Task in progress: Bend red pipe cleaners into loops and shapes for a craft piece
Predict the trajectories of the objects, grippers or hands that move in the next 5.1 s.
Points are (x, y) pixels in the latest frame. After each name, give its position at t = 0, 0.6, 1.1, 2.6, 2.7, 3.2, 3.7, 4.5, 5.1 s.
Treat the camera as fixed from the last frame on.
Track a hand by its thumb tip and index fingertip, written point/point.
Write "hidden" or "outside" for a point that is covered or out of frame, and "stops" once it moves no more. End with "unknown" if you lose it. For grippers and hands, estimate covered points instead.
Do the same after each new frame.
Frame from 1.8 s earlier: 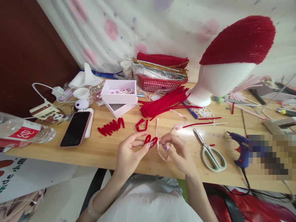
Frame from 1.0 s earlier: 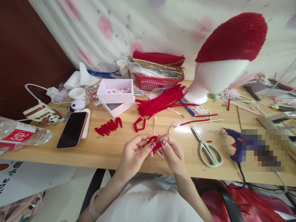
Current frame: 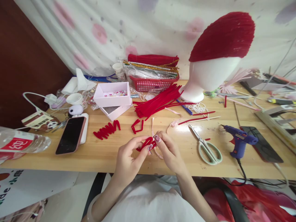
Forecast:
double-looped red pipe cleaner: (148, 144) (152, 149) (147, 142) (151, 147) (151, 146) (152, 145) (156, 151) (161, 154) (149, 142)
left hand: (147, 145)/(149, 138) (151, 148)/(155, 146) (147, 141)/(148, 138) (153, 146)/(148, 158) (152, 145)/(149, 157) (154, 147)/(150, 159) (160, 153)/(159, 162) (163, 160)/(167, 169) (149, 149)/(153, 159)
right hand: (157, 137)/(157, 148) (159, 135)/(159, 141) (163, 131)/(159, 140) (157, 145)/(157, 149) (158, 144)/(157, 148) (195, 131)/(187, 143) (156, 143)/(160, 158) (162, 137)/(163, 154) (164, 134)/(169, 140)

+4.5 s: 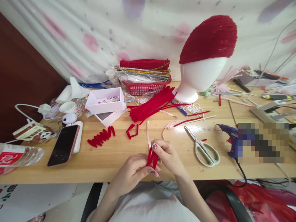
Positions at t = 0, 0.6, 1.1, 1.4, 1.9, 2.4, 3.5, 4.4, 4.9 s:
double-looped red pipe cleaner: (153, 158) (141, 146) (147, 149) (146, 150) (147, 150) (146, 149) (151, 155) (151, 154) (153, 160)
left hand: (155, 165)/(160, 175) (142, 154)/(147, 165) (143, 157)/(146, 165) (143, 160)/(148, 167) (143, 161)/(149, 169) (141, 156)/(147, 160) (151, 162)/(154, 168) (148, 164)/(156, 165) (150, 166)/(158, 170)
right hand: (152, 141)/(156, 159) (155, 138)/(162, 143) (142, 146)/(146, 157) (140, 152)/(147, 161) (141, 152)/(147, 155) (153, 141)/(149, 138) (152, 141)/(146, 139) (144, 155)/(139, 163) (151, 141)/(147, 156)

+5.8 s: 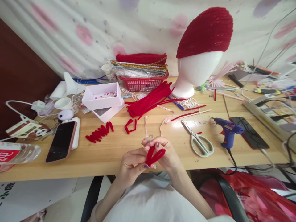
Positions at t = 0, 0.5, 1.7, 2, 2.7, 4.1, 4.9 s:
double-looped red pipe cleaner: (154, 156) (150, 149) (154, 151) (153, 151) (156, 152) (149, 147) (132, 139)
left hand: (151, 165)/(159, 168) (147, 157)/(156, 159) (150, 157)/(155, 161) (150, 157)/(156, 161) (152, 158)/(157, 162) (143, 153)/(151, 155) (132, 148)/(137, 146)
right hand: (155, 143)/(150, 145) (165, 137)/(157, 137) (156, 144)/(154, 146) (156, 143)/(155, 146) (161, 142)/(159, 147) (157, 138)/(153, 142) (152, 134)/(147, 140)

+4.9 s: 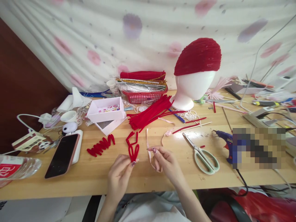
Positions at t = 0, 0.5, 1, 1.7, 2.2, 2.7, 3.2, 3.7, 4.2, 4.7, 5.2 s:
double-looped red pipe cleaner: (133, 154) (119, 151) (116, 148) (118, 149) (123, 146) (124, 146) (126, 144) stops
straight red pipe cleaner: (185, 128) (185, 128) (185, 128) (185, 128) (185, 128) (185, 128) (179, 130) (188, 115) (170, 147) (171, 151) (178, 152)
left hand: (133, 163)/(138, 161) (121, 159)/(124, 155) (116, 157)/(119, 155) (118, 154)/(117, 150) (121, 152)/(124, 150) (120, 153)/(121, 148) (118, 154)/(121, 157) (116, 153)/(117, 148) (141, 145)/(144, 143) (146, 142)/(147, 145) (152, 145)/(149, 148)
right hand: (153, 148)/(149, 155) (168, 143)/(162, 156) (168, 145)/(165, 151) unknown

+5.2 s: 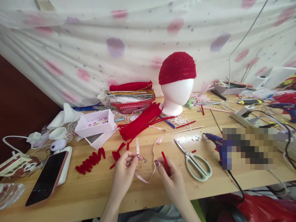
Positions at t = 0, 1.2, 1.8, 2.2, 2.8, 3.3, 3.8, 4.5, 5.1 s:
straight red pipe cleaner: (166, 161) (174, 155) (142, 177) (138, 177) (138, 177) (133, 171) (137, 174) (139, 174) (136, 175)
pink measuring tape: (147, 182) (141, 156) (162, 159) (161, 157) (161, 157) (159, 158) (159, 159) (160, 159) (157, 159)
left hand: (140, 156)/(137, 159) (116, 153)/(117, 152) (127, 170)/(134, 165) (131, 174)/(138, 169) (132, 173)/(137, 168) (121, 160)/(126, 157) (125, 155)/(128, 154) (126, 156)/(129, 156) (125, 158)/(129, 158)
right hand: (157, 162)/(155, 166) (162, 158)/(167, 166) (140, 176)/(142, 189) (139, 176)/(143, 190) (137, 176)/(141, 189) (134, 170)/(133, 179) (134, 163)/(136, 178) (135, 165)/(138, 178) (132, 168)/(131, 173)

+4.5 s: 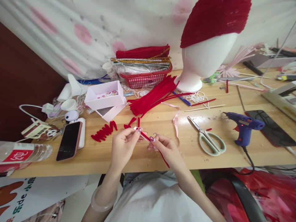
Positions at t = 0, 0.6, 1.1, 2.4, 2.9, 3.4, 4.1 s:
straight red pipe cleaner: (154, 146) (152, 146) (152, 148) (155, 156) (156, 155) (157, 153) (158, 152)
left hand: (142, 129)/(143, 129) (140, 130)/(144, 131) (140, 130)/(144, 132) (141, 132)/(145, 132) (143, 132)/(146, 133) stops
right hand: (150, 137)/(152, 149) (149, 140)/(145, 144) (151, 138)/(141, 144) (149, 146)/(144, 155) (150, 146)/(147, 155) (151, 144)/(148, 153) (152, 143)/(149, 152)

